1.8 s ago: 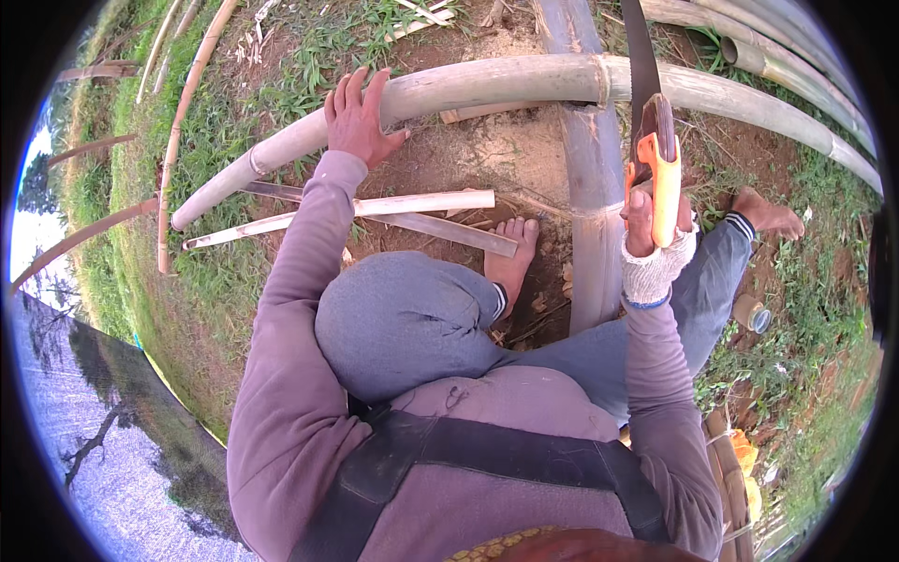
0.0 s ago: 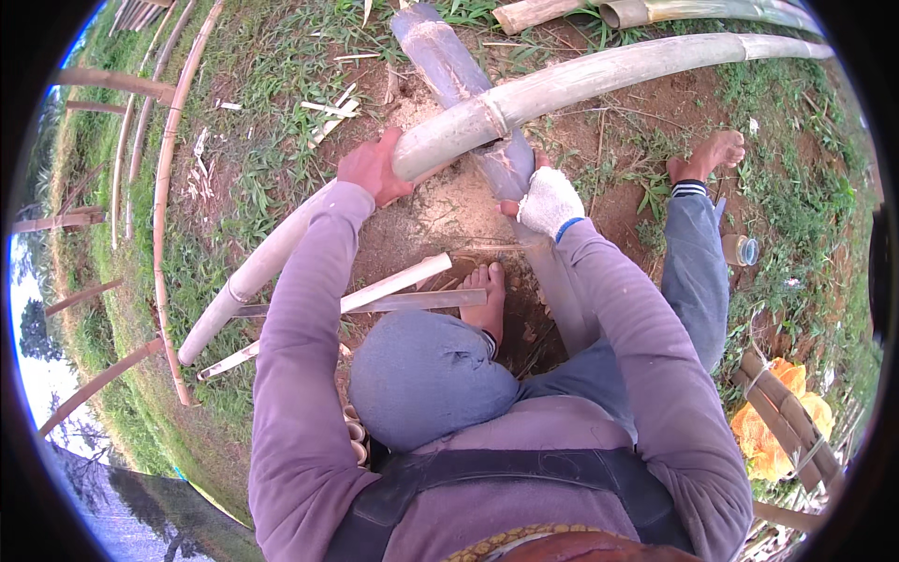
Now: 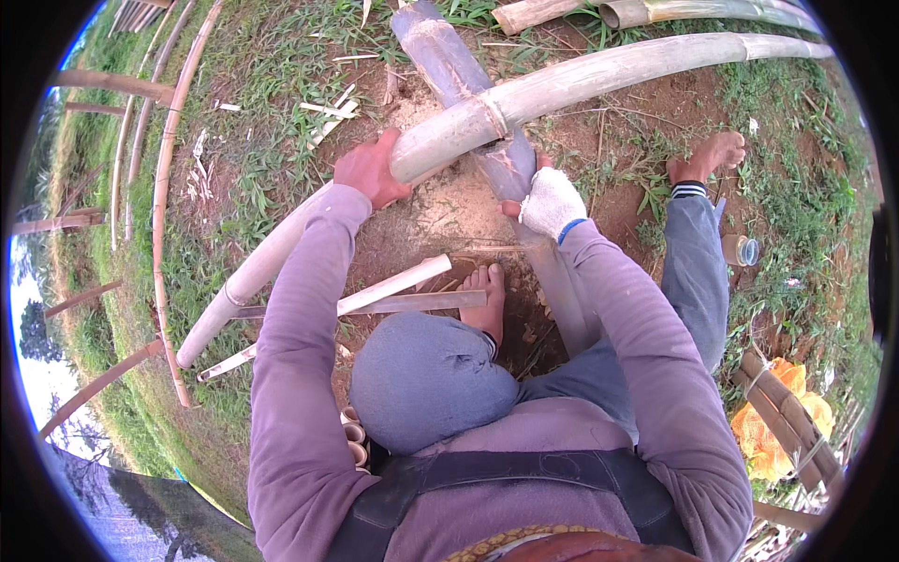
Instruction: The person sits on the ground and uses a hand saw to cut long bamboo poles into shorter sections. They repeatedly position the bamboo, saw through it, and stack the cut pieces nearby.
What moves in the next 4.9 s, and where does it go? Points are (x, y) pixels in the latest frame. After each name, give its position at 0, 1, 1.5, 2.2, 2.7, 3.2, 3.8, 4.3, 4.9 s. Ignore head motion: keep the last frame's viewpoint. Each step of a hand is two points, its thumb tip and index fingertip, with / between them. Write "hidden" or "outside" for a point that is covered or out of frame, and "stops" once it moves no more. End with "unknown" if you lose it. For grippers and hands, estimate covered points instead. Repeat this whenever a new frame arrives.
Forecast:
long bamboo pole: (499, 110) (510, 117) (534, 83) (528, 48) (512, 107) (490, 80) (554, 47) (515, 79) (488, 119)
thick gray bamboo log: (506, 162) (578, 150) (583, 173) stops
left hand: (406, 184)/(396, 132) (412, 197)/(405, 147) (442, 162)/(432, 113) (414, 137)/(403, 86) (452, 164)/(430, 117) (394, 155)/(391, 105) (445, 170)/(448, 136) (413, 164)/(400, 140) (351, 229)/(340, 210)
right hand: (506, 209)/(545, 153) (568, 177)/(601, 131) (626, 189)/(645, 156) (559, 415)/(562, 409) (742, 149)/(717, 125) (622, 405)/(635, 399) (618, 367)/(630, 364) (708, 162)/(710, 166) (715, 154)/(727, 143)

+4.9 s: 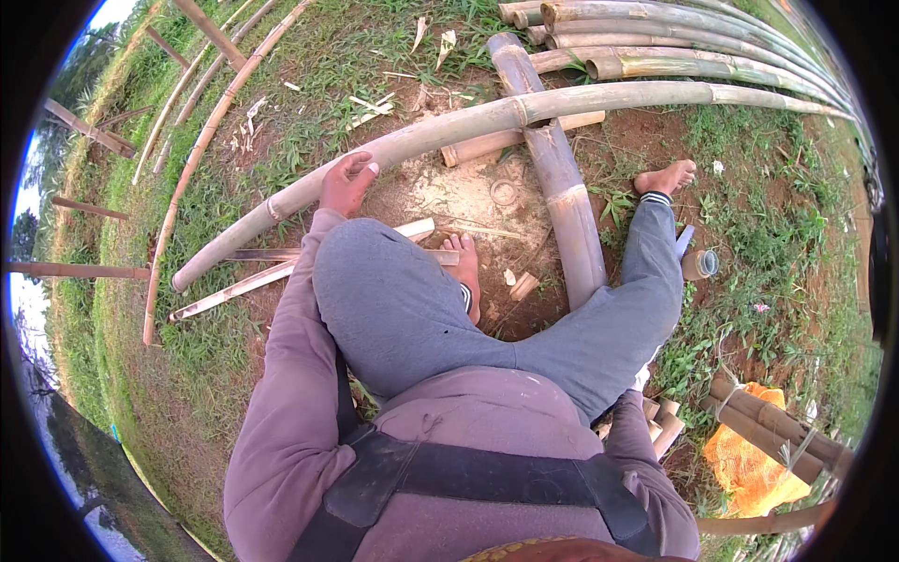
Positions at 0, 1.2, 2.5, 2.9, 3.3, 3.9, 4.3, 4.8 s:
hand saw with orange handle: (684, 240) hidden (555, 161) (554, 159) (550, 157) (563, 184) (539, 122) (539, 115)
long bamboo pole: (492, 117) (518, 119) (510, 121) stops
left hand: (374, 169)/(370, 159) (384, 180)/(379, 140) (414, 170)/(409, 138) stops
right hand: (669, 165)/(687, 165) (659, 374)/(670, 368) (554, 194)/(569, 184) (552, 195)/(571, 178) (549, 195)/(569, 177) (571, 225)/(583, 206) (545, 149)/(556, 138) (544, 142)/(553, 134)

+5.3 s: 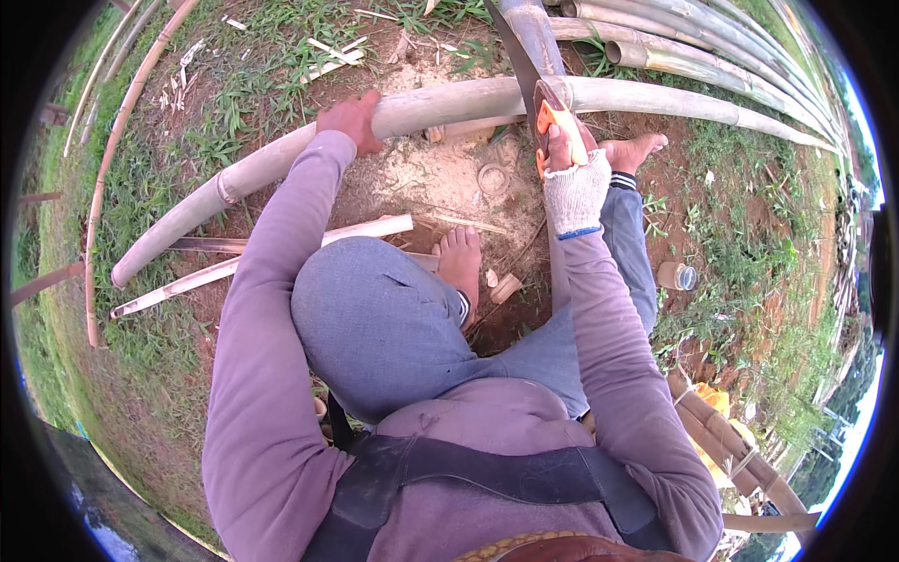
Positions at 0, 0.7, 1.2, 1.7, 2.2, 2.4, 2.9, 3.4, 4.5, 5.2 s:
hand saw with orange handle: (534, 91) (548, 179) (547, 176) (542, 168) (542, 164) (542, 169) (543, 176) (544, 195) (528, 135) (525, 111)
right hand: (553, 143)/(563, 130) (572, 265)/(584, 236) (569, 260)/(574, 235) (568, 247)/(571, 224) (566, 245)/(573, 222) (562, 227)/(571, 203) (569, 245)/(576, 221) (567, 258)/(573, 258) (552, 195)/(556, 198) (544, 166)/(549, 174)

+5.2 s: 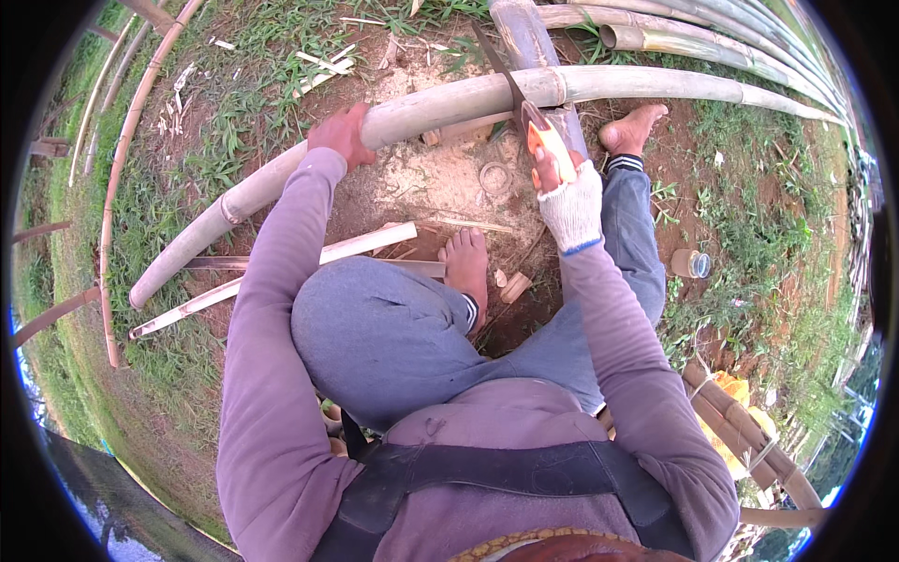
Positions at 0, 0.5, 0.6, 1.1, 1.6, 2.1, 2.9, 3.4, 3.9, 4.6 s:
hand saw with orange handle: (523, 110) (517, 106) (555, 190) (537, 182) (540, 184) (533, 184) (522, 156) (501, 143) (500, 182) (500, 182)
long bamboo pole: (492, 93) (485, 94) (501, 95) (483, 94) (503, 91) (515, 89) (530, 90) (697, 105) stops
short bamboo section: hidden hidden hidden hidden hidden hidden hidden (319, 162) (290, 263) (189, 348)
left hand: (369, 153)/(364, 109) (365, 154)/(361, 107) (360, 164)/(355, 118) (362, 162)/(356, 117) (362, 158)/(356, 111) (358, 160)/(351, 115) (357, 157)/(350, 110) (339, 182)/(330, 134) (302, 256)/(253, 267) (161, 402)/(166, 381)
right hand: (546, 165)/(553, 172) (539, 163)/(547, 170) (559, 249)/(563, 250) (555, 245)/(564, 246) (554, 253)/(563, 254) (547, 252)/(555, 250) (537, 220)/(545, 222) (512, 219)/(532, 206) (513, 188)/(498, 187) (469, 62)/(430, 75)

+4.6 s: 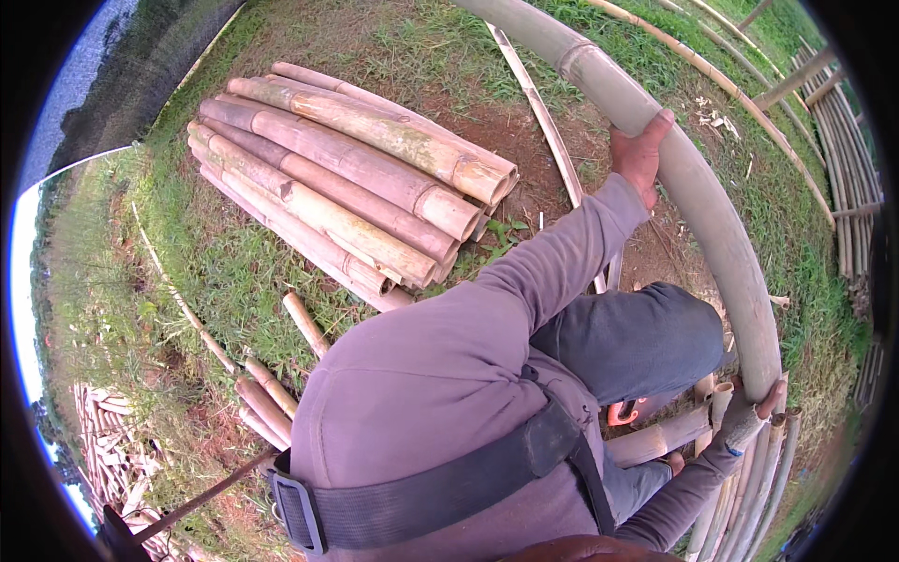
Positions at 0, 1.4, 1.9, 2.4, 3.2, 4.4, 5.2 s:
long bamboo pole: (713, 508) (713, 508) (713, 508) (713, 508) (713, 514) (710, 372) (702, 302)
short bamboo section: (674, 162) (342, 170) (361, 165) hidden hidden hidden (346, 161)
left hand: (665, 116)/(642, 108) (297, 157)/(266, 171) (322, 149)/(306, 158) (665, 272)/(676, 263) (705, 421)/(728, 426) (682, 177)/(679, 191) (620, 209)/(609, 179)
right hand: (783, 383)/(767, 361) (720, 365)/(736, 354) (630, 423)/(630, 422) (610, 412)/(608, 411) (589, 416)/(591, 415) (699, 298)/(686, 289) (609, 394)/(612, 389)

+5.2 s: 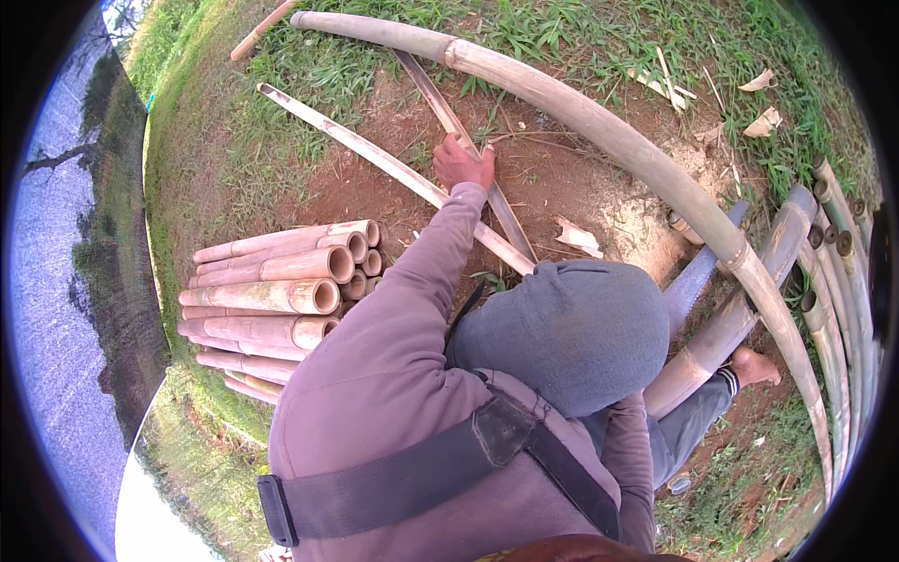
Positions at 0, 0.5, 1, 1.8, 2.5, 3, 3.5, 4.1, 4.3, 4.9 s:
hand saw with orange handle: (690, 285) (690, 285) (690, 285) (690, 285) (690, 285) (690, 285) (664, 285) (623, 456) (702, 403) (719, 335)
pale split bamboo strip: (400, 171) (390, 181) (463, 139) (460, 95) (572, 119) (639, 137) (638, 144) (621, 138) stops
left hand: (489, 149)/(453, 133) (413, 174)/(411, 184) (486, 120)/(489, 126) (439, 73)/(448, 72) (503, 74)/(514, 79) (649, 180)/(659, 154) (668, 183)/(676, 166) (665, 172)/(672, 153) stops
right hand: (608, 347)/(616, 332) (604, 344)/(616, 326) (668, 286)/(682, 267) (594, 205)/(615, 192) (673, 223)/(687, 217) (702, 222)/(712, 209) (598, 352)/(616, 342) (612, 518)/(620, 511) (655, 496)/(670, 474) (688, 396)/(712, 385)

